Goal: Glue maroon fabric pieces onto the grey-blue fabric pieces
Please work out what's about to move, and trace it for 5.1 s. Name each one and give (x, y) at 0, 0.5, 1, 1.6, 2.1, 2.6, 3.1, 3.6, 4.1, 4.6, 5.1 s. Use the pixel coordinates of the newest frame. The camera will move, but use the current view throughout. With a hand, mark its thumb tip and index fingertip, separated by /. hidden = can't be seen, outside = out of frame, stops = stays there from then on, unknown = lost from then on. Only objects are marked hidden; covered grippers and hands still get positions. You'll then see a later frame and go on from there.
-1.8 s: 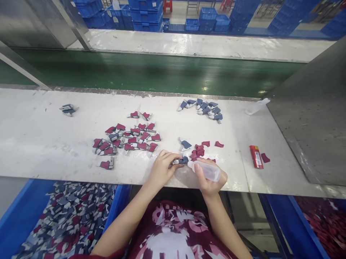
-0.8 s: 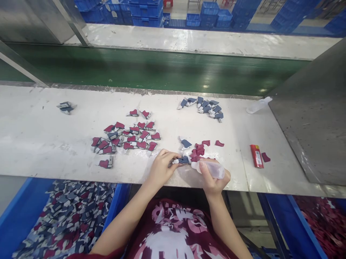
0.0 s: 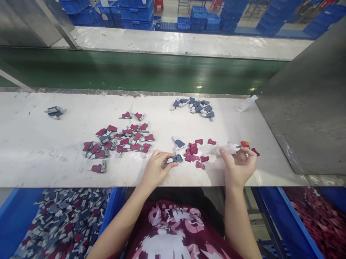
grey-blue fabric piece: (175, 159) (174, 158) (178, 159) (179, 162) (180, 166) (183, 167) (183, 168) (183, 166) (187, 164) (185, 162) (182, 163)
maroon fabric piece: (200, 165) (200, 164) (186, 164) (180, 167) (181, 169) (185, 171) (186, 169) (187, 167) (187, 170) (186, 166) (184, 162)
left hand: (175, 162)/(175, 158) (172, 161)/(173, 156) (176, 163)/(175, 153) (175, 168)/(178, 159) (180, 172)/(180, 162) (183, 175)/(182, 163) (184, 175)/(183, 165) (184, 171)/(182, 161) (186, 172)/(186, 161) (184, 166)/(184, 161) (183, 167)/(183, 159)
right hand: (221, 150)/(237, 148) (200, 164)/(200, 161) (190, 163)/(190, 161) (183, 164)/(184, 162) (184, 170)/(185, 169) (187, 170)/(190, 168) (190, 173)/(193, 176) (190, 175)/(189, 167) (193, 163)/(185, 160) (187, 161)/(184, 159) (187, 158)/(184, 160)

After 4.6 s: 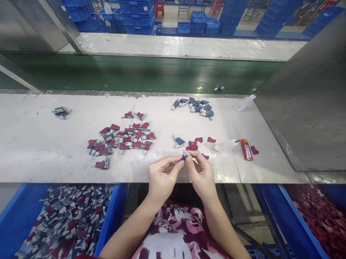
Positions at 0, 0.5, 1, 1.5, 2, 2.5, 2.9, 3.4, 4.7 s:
translucent glue bottle: (225, 146) (225, 146) (225, 146) (225, 146) (225, 146) (225, 146) (226, 146) (234, 159) (195, 159)
grey-blue fabric piece: (184, 157) (182, 158) (182, 166) (178, 161) (115, 124) (119, 121) (123, 119) stops
maroon fabric piece: (185, 161) (184, 158) (181, 162) (177, 158) hidden hidden hidden hidden hidden
grey-blue fabric piece: (218, 88) (218, 88) (218, 88) (218, 88) (218, 88) (218, 88) (201, 70) (186, 123) (171, 157)
left hand: (184, 161)/(183, 156) (183, 162)/(183, 155) (181, 165)/(184, 162) (178, 155)/(179, 159) (115, 121)/(121, 122) (172, 91)/(172, 88) (184, 87)/(185, 82) (166, 129)/(168, 129) (172, 161)/(171, 158)
right hand: (186, 157)/(184, 155) (186, 154)/(184, 156) (182, 168)/(180, 163) (182, 159)/(176, 157) (224, 148)/(231, 144) (215, 147)/(210, 141) (220, 148)/(213, 141) (221, 152)/(232, 143) (185, 157)/(188, 153)

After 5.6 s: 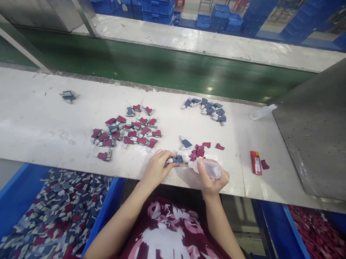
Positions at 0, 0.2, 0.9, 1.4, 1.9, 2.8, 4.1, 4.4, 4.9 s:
translucent glue bottle: (208, 169) (203, 168) (200, 166) (198, 167) (236, 166) (236, 152) stops
grey-blue fabric piece: (176, 160) (176, 159) (175, 159) (174, 159) (176, 159) (174, 154) (187, 162) (190, 164) (193, 166)
maroon fabric piece: (208, 162) (208, 162) (208, 162) (208, 162) (208, 162) (208, 160) (186, 165) (192, 165) (193, 170)
left hand: (177, 163)/(176, 159) (177, 163)/(176, 159) (178, 163)/(176, 159) (176, 162)/(176, 159) (178, 163)/(176, 158) (172, 157)/(171, 150) (188, 169)/(188, 159) (188, 168)/(189, 158) (191, 173)/(193, 162)
right hand: (199, 162)/(199, 163) (194, 163)/(195, 162) (190, 162)/(192, 159) (188, 162)/(191, 159) (224, 159)/(228, 157) (205, 162)/(210, 160) (190, 166)/(190, 167) (201, 169)/(202, 163) (199, 165)/(193, 161)

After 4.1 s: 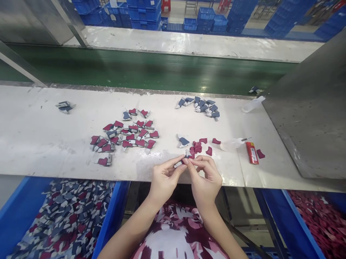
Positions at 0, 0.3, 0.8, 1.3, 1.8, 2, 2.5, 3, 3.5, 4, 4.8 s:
maroon fabric piece: (184, 161) (190, 161) (191, 165) hidden hidden hidden hidden hidden (187, 164) (185, 162) (189, 155)
pile of maroon and grey-blue fabric pieces: (137, 135) (137, 135) (137, 135) (137, 135) (137, 135) (137, 135) (137, 135) (137, 135) (134, 134) (135, 134) (139, 125)
left hand: (186, 165)/(185, 155) (186, 164)/(186, 155) (189, 168)/(190, 157) (191, 165)/(190, 155) (192, 167)/(191, 158) (192, 166)/(190, 157) (190, 169)/(189, 157) (171, 161)/(169, 148) (160, 149)/(148, 135) (153, 143)/(146, 131) (159, 131)/(154, 117)
right hand: (188, 161)/(188, 162) (198, 163)/(198, 157) (196, 160)/(190, 157) (195, 163)/(191, 154) (197, 164)/(190, 156) (196, 164)/(190, 155) (190, 164)/(189, 157) (190, 162)/(188, 156) (189, 155)/(184, 152) (181, 161)/(181, 156) (186, 152)/(185, 149)

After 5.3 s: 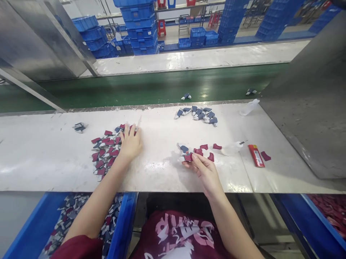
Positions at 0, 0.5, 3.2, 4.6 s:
translucent glue bottle: (232, 149) (232, 149) (232, 149) (214, 173)
grey-blue fabric piece: (251, 92) (251, 92) (210, 91) (174, 158)
left hand: (141, 137)/(143, 129) (182, 164)/(180, 151) (212, 90)/(207, 90) (176, 163)/(176, 157)
right hand: (192, 154)/(186, 157) (188, 157)/(182, 157) (231, 167)/(228, 165) (202, 166)/(211, 162)

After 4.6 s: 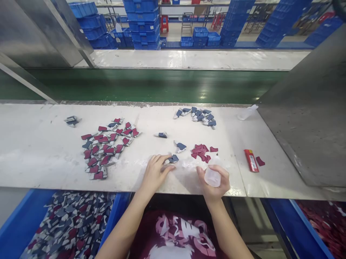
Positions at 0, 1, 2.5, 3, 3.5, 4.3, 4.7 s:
translucent glue bottle: (211, 176) (198, 165) (203, 168) (203, 168) (197, 167) (194, 163) (239, 160)
right hand: (199, 169)/(209, 166) (190, 163)/(191, 159) (196, 164)/(194, 163) (197, 164)/(195, 164) (190, 163)/(189, 163) (189, 161)/(188, 159) (231, 155)/(235, 154)

